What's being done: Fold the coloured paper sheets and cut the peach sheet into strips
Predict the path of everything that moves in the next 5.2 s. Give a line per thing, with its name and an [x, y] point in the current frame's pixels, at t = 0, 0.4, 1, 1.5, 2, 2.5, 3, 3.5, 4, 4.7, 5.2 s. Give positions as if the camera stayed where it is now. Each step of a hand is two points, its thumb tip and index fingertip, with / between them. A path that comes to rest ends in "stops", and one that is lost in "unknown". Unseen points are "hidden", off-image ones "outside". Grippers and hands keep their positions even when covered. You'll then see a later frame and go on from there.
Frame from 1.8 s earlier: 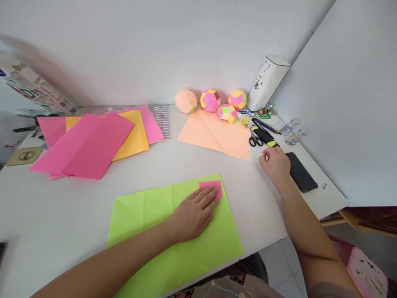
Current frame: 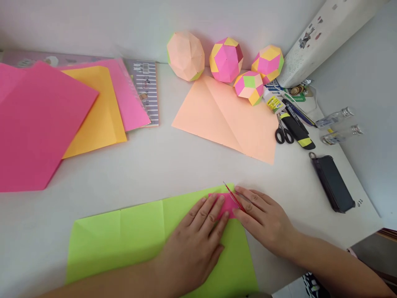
red pen refill: [234, 197] [236, 208] [236, 204] [237, 198] [237, 197] [240, 190] [249, 175] [250, 166] [248, 172] [244, 195] [247, 192]
left hand: [225, 245]/[230, 212] [228, 249]/[231, 206] [213, 227]/[220, 213] [226, 241]/[227, 214] [228, 250]/[226, 210] stops
right hand: [242, 214]/[233, 213] [241, 218]/[234, 217] [240, 214]/[233, 213] [242, 208]/[234, 207] [240, 207]/[233, 204] [240, 202]/[236, 201] [238, 197]/[240, 183] [237, 185]/[239, 173] [239, 189]/[238, 183] [242, 203]/[237, 205] [243, 199]/[239, 201]

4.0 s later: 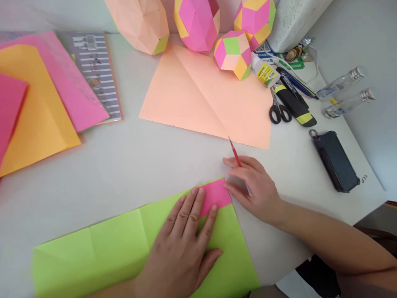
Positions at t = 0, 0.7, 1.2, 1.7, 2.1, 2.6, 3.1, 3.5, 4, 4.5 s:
red pen refill: [239, 163] [236, 189] [239, 186] [239, 183] [239, 187] [236, 190] [237, 183] [237, 185] [237, 183] [238, 181]
right hand: [230, 184]/[227, 178] [234, 199]/[229, 202] [235, 194]/[231, 198] [233, 193]/[231, 196] [235, 194]/[231, 200] [235, 197]/[229, 201] [234, 194]/[229, 198] [234, 192]/[230, 196] [235, 193]/[231, 197] [242, 192]/[223, 191]

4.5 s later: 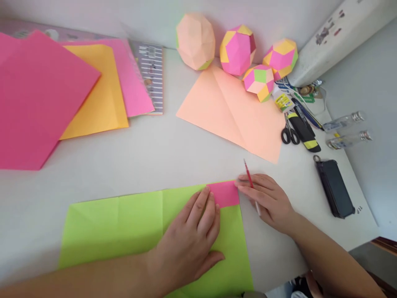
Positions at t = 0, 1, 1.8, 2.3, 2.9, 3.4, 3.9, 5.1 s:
red pen refill: [251, 184] [223, 180] [233, 187] [232, 187] [232, 183] [248, 207] [233, 197] [239, 216]
small pink paper rectangle: [223, 195] [223, 195] [223, 195] [223, 195] [223, 195] [222, 195] [207, 173] [209, 220]
lime green paper sheet: [161, 247] [161, 247] [161, 247] [161, 247] [161, 247] [161, 261] [149, 206] [135, 214]
left hand: [226, 254]/[217, 208] [226, 252]/[219, 206] [227, 252]/[219, 205] [226, 253]/[219, 205] [227, 253]/[219, 205] [222, 243]/[217, 201] [200, 182]/[197, 160] [191, 251]/[208, 232]
right hand: [252, 195]/[239, 189] [211, 181]/[211, 184] [208, 185]/[215, 189] [207, 186]/[215, 190] [209, 180]/[217, 184] [228, 196]/[216, 192] [218, 198]/[204, 188] [220, 226]/[216, 201]

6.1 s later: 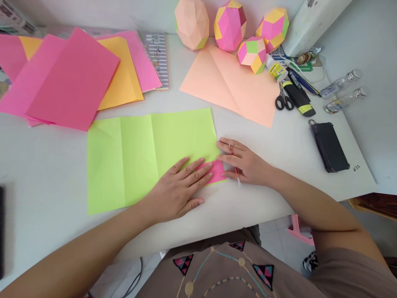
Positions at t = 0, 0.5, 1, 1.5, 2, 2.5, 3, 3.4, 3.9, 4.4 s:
right hand: [223, 174]/[217, 162] [223, 174]/[219, 164] [219, 164]/[221, 164] [222, 159]/[222, 164] [223, 159]/[223, 164] [222, 161]/[223, 163] [223, 168]/[225, 167] stops

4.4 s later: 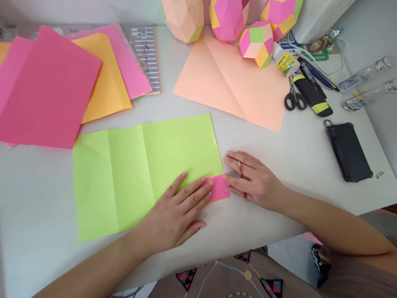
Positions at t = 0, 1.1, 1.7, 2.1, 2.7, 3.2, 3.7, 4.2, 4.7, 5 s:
left hand: [205, 221]/[217, 194] [197, 210]/[215, 197] [198, 209]/[213, 198] [197, 209]/[212, 199] [198, 209]/[213, 199] [198, 209]/[214, 199] [198, 209]/[214, 200] [198, 210]/[216, 199] [198, 209]/[213, 202] [197, 208]/[209, 201]

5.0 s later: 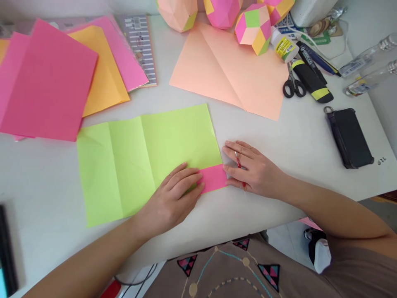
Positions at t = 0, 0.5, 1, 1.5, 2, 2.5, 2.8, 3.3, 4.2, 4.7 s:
red pen refill: [240, 169] [241, 169] [241, 168] [224, 204] [224, 202] [223, 203] [223, 203] [224, 203] [231, 175] [229, 177]
left hand: [197, 195]/[208, 188] [194, 192]/[203, 191] [189, 195]/[198, 195] [187, 193]/[195, 195] [186, 191]/[193, 195] [186, 191]/[193, 195] [186, 191]/[193, 195] [186, 192]/[193, 196] [171, 183]/[181, 190] [156, 176]/[161, 180]
right hand: [225, 181]/[227, 171] [226, 180]/[227, 172] [226, 184]/[227, 176] [204, 199]/[202, 203] [205, 196]/[206, 201] [204, 196]/[206, 202] [204, 196]/[207, 202] [205, 196]/[207, 203] [212, 173]/[208, 175] [213, 180]/[217, 176]

